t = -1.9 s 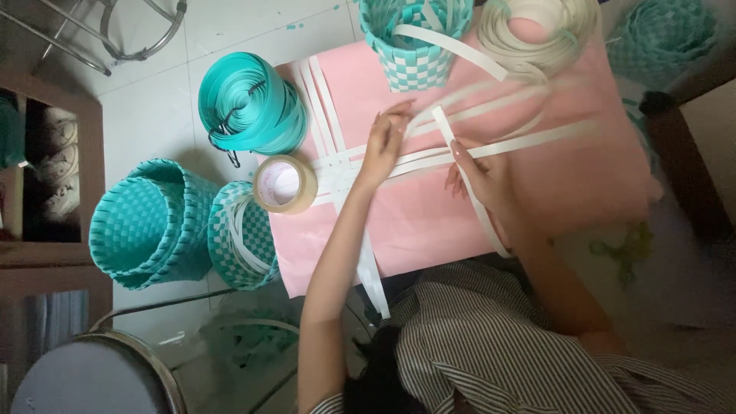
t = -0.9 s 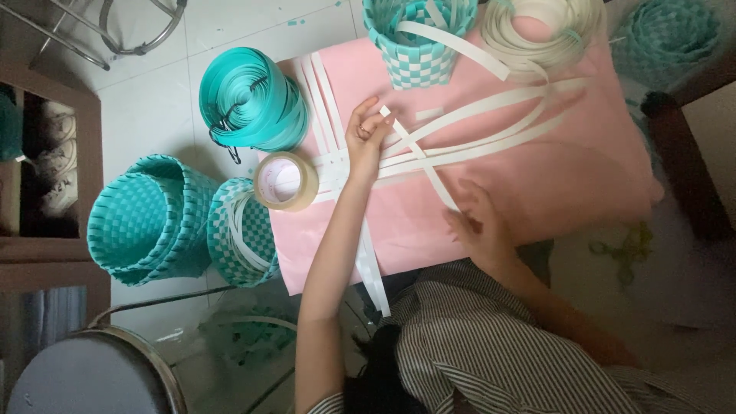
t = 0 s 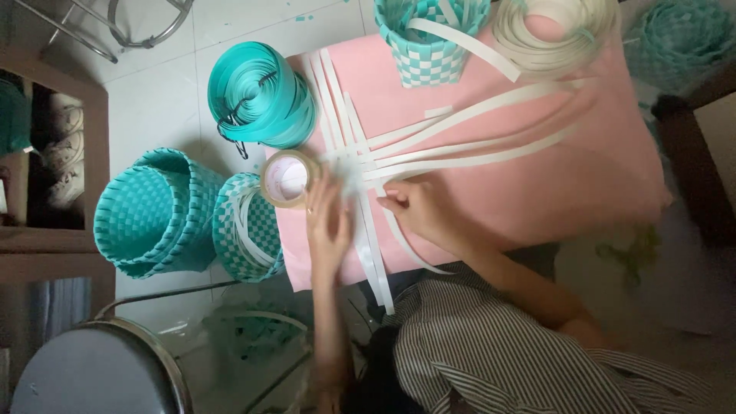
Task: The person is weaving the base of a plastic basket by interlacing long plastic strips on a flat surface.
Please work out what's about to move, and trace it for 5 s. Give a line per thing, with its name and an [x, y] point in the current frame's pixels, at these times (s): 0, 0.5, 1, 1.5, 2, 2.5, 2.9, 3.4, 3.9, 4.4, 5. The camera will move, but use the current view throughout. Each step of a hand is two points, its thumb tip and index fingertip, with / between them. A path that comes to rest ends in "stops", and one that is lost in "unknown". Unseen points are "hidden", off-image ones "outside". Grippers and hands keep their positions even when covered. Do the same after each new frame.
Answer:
left hand: [350, 201]/[345, 179] [361, 215]/[352, 188] [360, 213]/[351, 189] [360, 213]/[352, 190] [359, 213]/[354, 191] [364, 214]/[358, 190] [372, 218]/[369, 198] [373, 217]/[362, 192] [375, 220]/[359, 194] [394, 183]/[384, 146] [383, 173]/[388, 144]
right hand: [385, 205]/[385, 191] [393, 244]/[380, 225] [387, 242]/[375, 218] [379, 229]/[369, 213] [373, 231]/[372, 200] [377, 230]/[370, 199] [381, 218]/[371, 188] [391, 206]/[379, 192] [399, 176]/[386, 156] [398, 181]/[387, 157] [519, 151]/[544, 157]

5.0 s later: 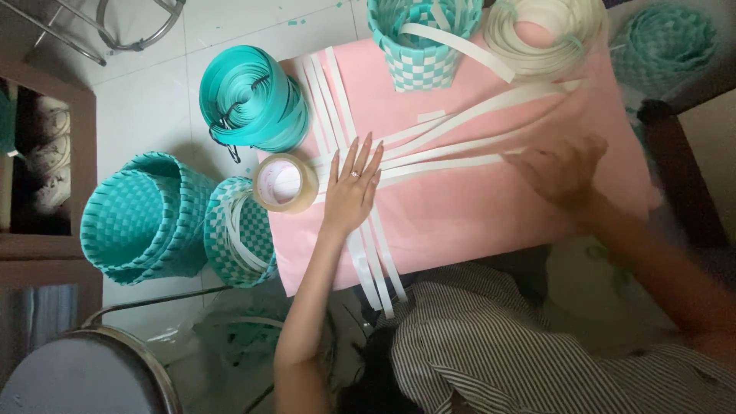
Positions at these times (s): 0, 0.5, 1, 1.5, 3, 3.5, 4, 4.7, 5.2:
white plastic strip: [459, 43] [459, 43] [459, 43] [459, 43] [459, 43] [459, 43] [459, 43] [456, 53] [547, 27]
right hand: [510, 153]/[535, 158] [552, 166]/[547, 145] [570, 153]/[572, 146] [537, 134]/[542, 130] [543, 100]/[541, 89] [564, 89]/[546, 84] [552, 108]/[553, 85] [476, 65]/[475, 61] [701, 129]/[698, 105]

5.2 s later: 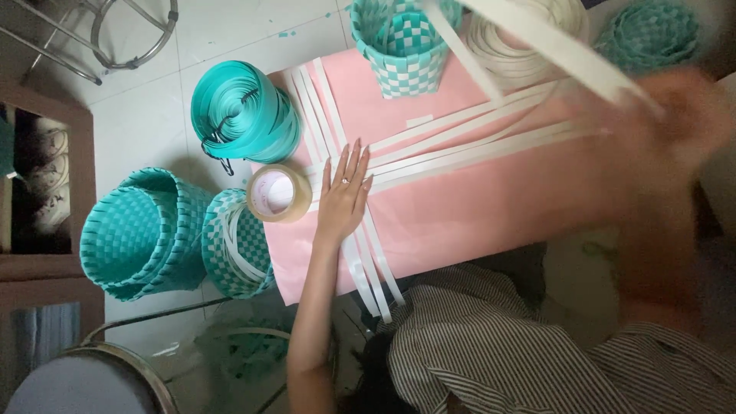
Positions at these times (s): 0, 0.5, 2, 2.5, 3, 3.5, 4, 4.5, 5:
white plastic strip: [529, 29] [614, 167] [486, 242] [481, 236] [483, 239] [480, 240] [467, 230] [474, 227] [472, 222]
left hand: [367, 181]/[367, 150] [364, 176]/[363, 143] [357, 175]/[352, 147] [421, 162]/[425, 145] [421, 165]/[424, 155] [420, 165]/[415, 157] [392, 149]/[393, 133] [393, 148]/[400, 129] [393, 150]/[400, 130]
right hand: [682, 123]/[678, 100] [724, 237]/[689, 227] [459, 197]/[446, 194] [454, 186]/[445, 173] [450, 191]/[442, 175] [446, 184]/[439, 190] [438, 175]/[436, 179] [440, 178]/[438, 183] [455, 194]/[458, 189]

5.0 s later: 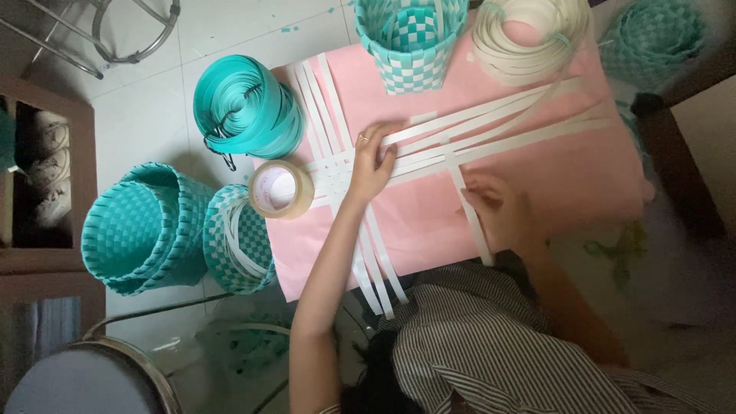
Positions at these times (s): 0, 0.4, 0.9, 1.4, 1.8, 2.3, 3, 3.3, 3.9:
white plastic strip: [474, 219] [449, 226] [440, 212] [417, 208] [413, 211] [394, 203] [380, 189] [372, 176] [368, 176]
left hand: [395, 146]/[402, 126] [397, 145]/[407, 126] [395, 150]/[412, 141] [398, 150]/[414, 139] [396, 149]/[414, 137] stops
right hand: [457, 191]/[461, 185] [423, 180]/[430, 177] [442, 223]/[439, 200] [418, 215]/[408, 197] [424, 245]/[412, 227] [406, 249]/[396, 223] [391, 227]/[383, 203] [381, 225]/[379, 195] [383, 225]/[378, 200]

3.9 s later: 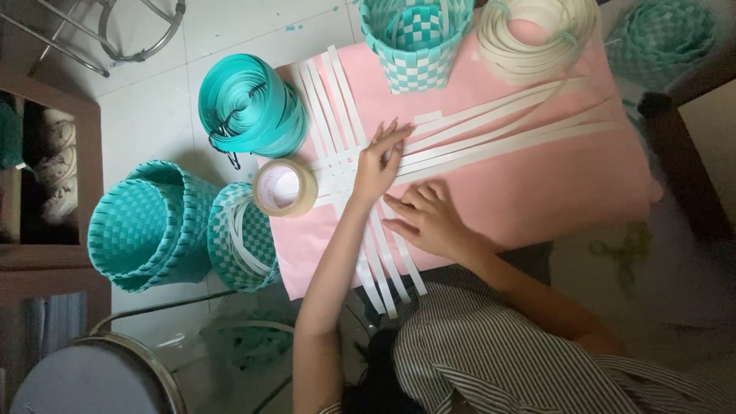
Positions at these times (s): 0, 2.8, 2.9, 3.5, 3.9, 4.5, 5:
white plastic strip: [445, 20] [671, 261] [624, 254] [500, 275] [507, 276] [507, 275] [503, 268]
left hand: [400, 142]/[415, 131] [397, 140]/[411, 128] [394, 141]/[410, 127] [410, 146]/[412, 123] [416, 152]/[415, 126] [416, 150]/[416, 127] [407, 145]/[419, 131]
right hand: [387, 223]/[382, 199] [595, 182]/[583, 166] [557, 186]/[543, 180] [477, 185]/[476, 243] [484, 197]/[478, 239] [473, 193]/[461, 186] [463, 170]/[449, 195]

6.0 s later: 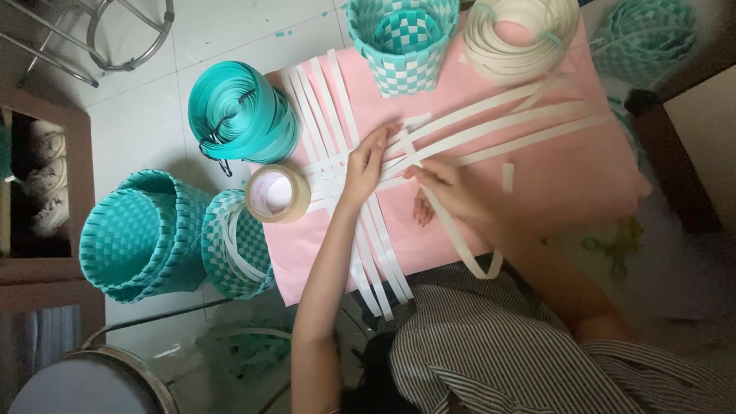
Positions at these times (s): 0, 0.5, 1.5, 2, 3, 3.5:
white plastic strip: [462, 247] [417, 219] [399, 210] [397, 208] [381, 181] [377, 178]
left hand: [381, 137]/[399, 123] [370, 136]/[366, 126] [349, 128]/[351, 107] [335, 125]/[352, 106] [340, 123]/[353, 106] [346, 127]/[355, 109]
right hand: [411, 180]/[405, 183] [422, 225]/[423, 225] [389, 188]/[402, 203] [397, 232]/[387, 211] [392, 235]/[380, 215] [387, 229]/[378, 205]

